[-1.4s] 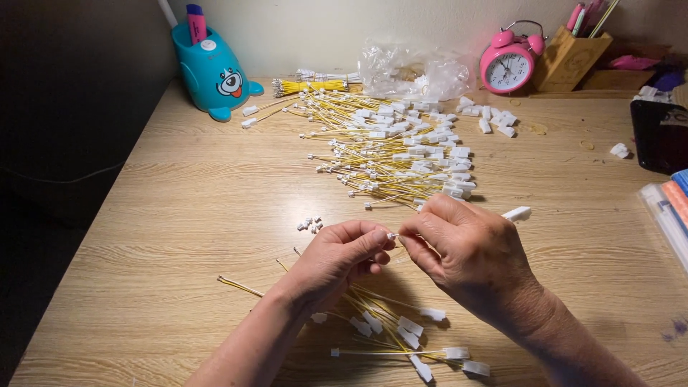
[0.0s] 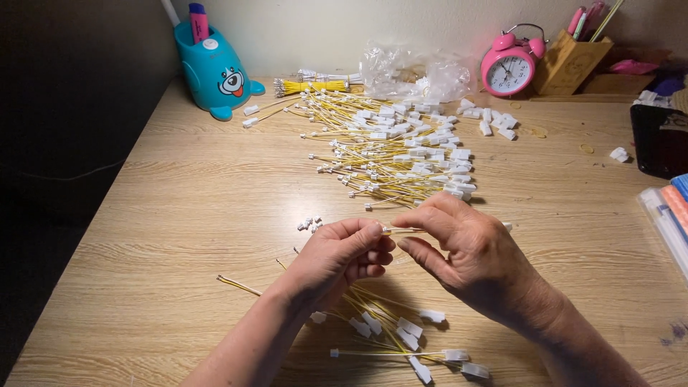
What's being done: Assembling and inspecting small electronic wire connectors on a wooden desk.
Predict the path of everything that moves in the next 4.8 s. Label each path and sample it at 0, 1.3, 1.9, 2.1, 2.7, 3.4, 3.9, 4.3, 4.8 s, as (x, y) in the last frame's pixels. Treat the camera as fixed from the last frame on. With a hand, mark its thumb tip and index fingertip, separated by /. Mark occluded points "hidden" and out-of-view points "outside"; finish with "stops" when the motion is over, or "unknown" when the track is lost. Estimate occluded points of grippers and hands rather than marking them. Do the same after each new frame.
yellow and white wire pair with white connectors: (435, 229) (412, 227) (415, 227) (419, 228) (420, 232) (417, 235) (413, 219) (421, 216) (418, 216)
left hand: (379, 228)/(385, 240) (380, 229)/(386, 239) (380, 230)/(386, 242) (381, 232)/(384, 245) (384, 236)/(385, 251) (386, 233)/(389, 249) (384, 232)/(388, 243) (388, 233)/(389, 253) (384, 231)/(386, 245)
right hand: (401, 244)/(393, 222) (405, 229)/(409, 235) (401, 233)/(408, 237) (401, 235)/(408, 239) (401, 235)/(408, 241) (401, 235)/(407, 243) (401, 240)/(403, 240) stops

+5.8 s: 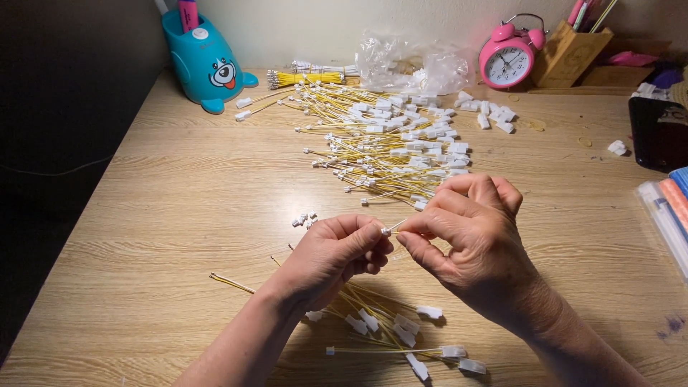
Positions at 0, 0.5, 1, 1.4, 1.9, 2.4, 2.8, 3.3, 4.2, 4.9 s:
yellow and white wire pair with white connectors: (414, 217) (417, 216) (413, 221) (414, 220) (413, 219) (411, 221) (409, 214) (392, 199) hidden hidden
yellow and white wire pair with white plug: (399, 301) (399, 301) (399, 301) (399, 301) (399, 301) (399, 301) (399, 301) (399, 301) (414, 224) (407, 226)
left hand: (379, 228)/(383, 242) (384, 233)/(386, 247) (382, 230)/(384, 246) (382, 231)/(385, 248) (381, 228)/(382, 242) (380, 228)/(380, 241) (364, 212)/(365, 219) (342, 197)/(345, 189) (350, 209)/(355, 194) (345, 214)/(348, 220)
right hand: (399, 235)/(403, 237) (396, 237)/(404, 246) (397, 244)/(401, 241) (393, 241)/(399, 247) (395, 245)/(398, 240) (398, 236)/(399, 233) (392, 222)/(380, 209) (406, 211)/(400, 193) (459, 237)/(457, 244) (459, 237)/(453, 242)

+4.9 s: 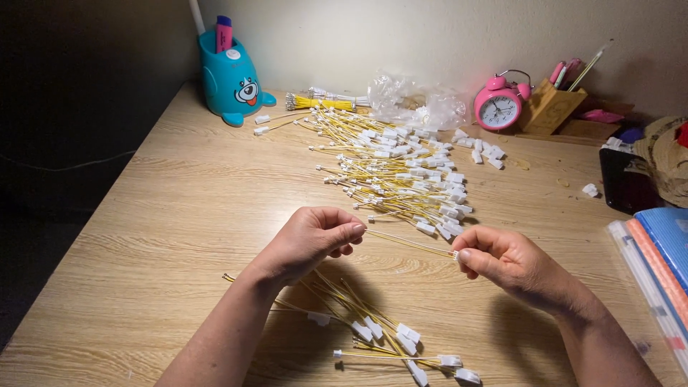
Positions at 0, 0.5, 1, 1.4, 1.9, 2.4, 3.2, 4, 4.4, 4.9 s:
left hand: (361, 228)/(362, 233) (366, 236)/(361, 245) (375, 240)/(375, 244) (382, 241)/(379, 239) (372, 248)/(370, 238) (328, 224)/(323, 218) (378, 230)/(385, 230) (379, 228)/(385, 226) (376, 224)/(384, 225) (379, 227)/(387, 230)
right hand: (462, 256)/(455, 261) (455, 248)/(447, 252) (384, 241)/(377, 245) (387, 241)/(382, 242) (396, 240)/(392, 241) (396, 242)/(394, 239) (399, 241)/(394, 238) (405, 235)/(400, 238) (406, 238)/(401, 244) (407, 242)/(404, 248)

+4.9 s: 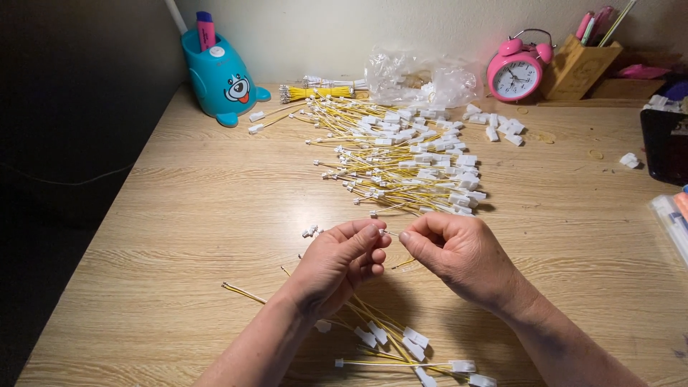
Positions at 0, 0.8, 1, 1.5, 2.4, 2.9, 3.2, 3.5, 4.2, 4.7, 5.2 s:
left hand: (375, 225)/(386, 226) (378, 230)/(386, 229) (381, 233)/(387, 231) (384, 233)/(389, 234) (388, 236)/(391, 239) (384, 232)/(389, 235) (375, 226)/(381, 229) (376, 225)/(381, 229) (383, 234)/(391, 242) stops
right hand: (406, 240)/(403, 247) (400, 237)/(397, 238) (400, 235)/(401, 239) (405, 234)/(409, 239) (398, 241)/(404, 249) (401, 236)/(396, 229) (395, 251)/(388, 252) (398, 251)/(392, 244) (404, 238)/(408, 246) (405, 241)/(414, 249) (406, 241)/(418, 251)

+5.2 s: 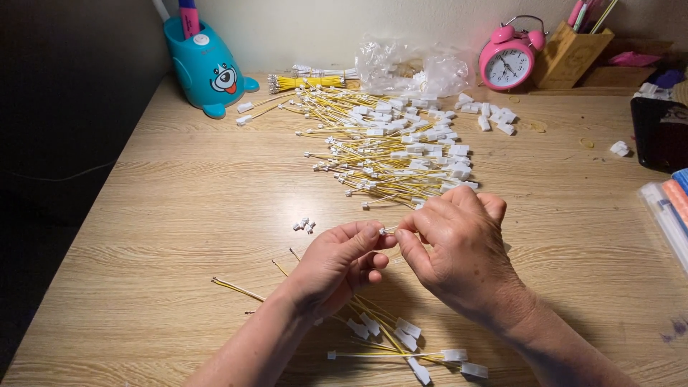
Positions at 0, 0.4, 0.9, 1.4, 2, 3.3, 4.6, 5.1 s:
yellow and white wire pair with white plug: (419, 231) (417, 231) (418, 231) (418, 231) (421, 233) (400, 228) (404, 233) (404, 233)
yellow and white wire pair with white plug: (378, 309) (378, 309) (378, 309) (378, 309) (378, 309) (378, 309) (438, 260) (452, 207)
tiny white connector housing: (383, 230) (383, 229) (383, 230) (383, 230) (385, 230) (361, 205) hidden (354, 208)
left hand: (378, 227)/(384, 236) (377, 226)/(383, 232) (379, 226)/(383, 235) (378, 226)/(384, 232) (379, 228)/(385, 239) (354, 209)/(359, 200) (396, 276)/(395, 221) (383, 302)/(387, 275)
right hand: (397, 231)/(410, 241) (397, 232)/(409, 242) (396, 231)/(405, 239) (396, 228)/(406, 240) (394, 230)/(403, 241) (409, 340)/(416, 318) (465, 260)/(456, 254) (509, 206)/(496, 204)

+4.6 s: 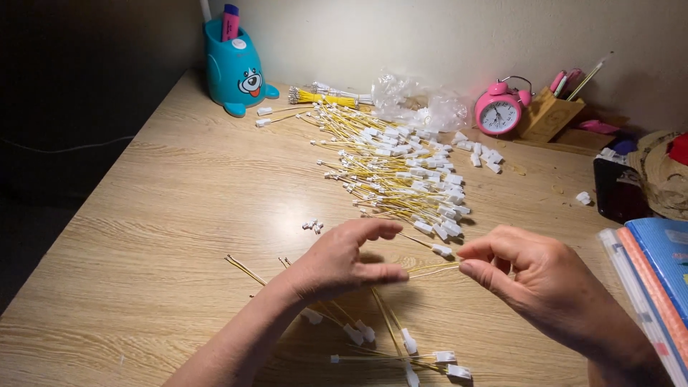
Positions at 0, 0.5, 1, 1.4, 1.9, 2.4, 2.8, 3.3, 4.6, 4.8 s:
yellow and white wire pair with white plug: (417, 241) (417, 241) (411, 236) (413, 236) (408, 236) (409, 240) (414, 240) (414, 253) (415, 221) (415, 221)
yellow and white wire pair with white plug: (441, 268) (454, 224) (404, 228) (410, 229) (406, 230) (405, 233) (411, 235) (410, 236) (403, 244) (400, 244)
left hand: (403, 278)/(402, 231) (383, 304)/(386, 281) (378, 218)/(386, 216) (365, 206)/(369, 205) (363, 210)/(364, 206) (362, 213)/(361, 202) (362, 211)/(367, 208) (371, 218)/(377, 214) (318, 221)/(317, 215) (321, 228)/(314, 225)
right hand: (466, 268)/(457, 263) (504, 227)/(491, 225) (453, 236)/(442, 246) (454, 240)/(450, 259) (453, 242)/(449, 261) (455, 244)/(447, 260) (458, 240)/(451, 260) (449, 242)/(436, 265) (388, 237)/(385, 238) (387, 237)/(385, 239)

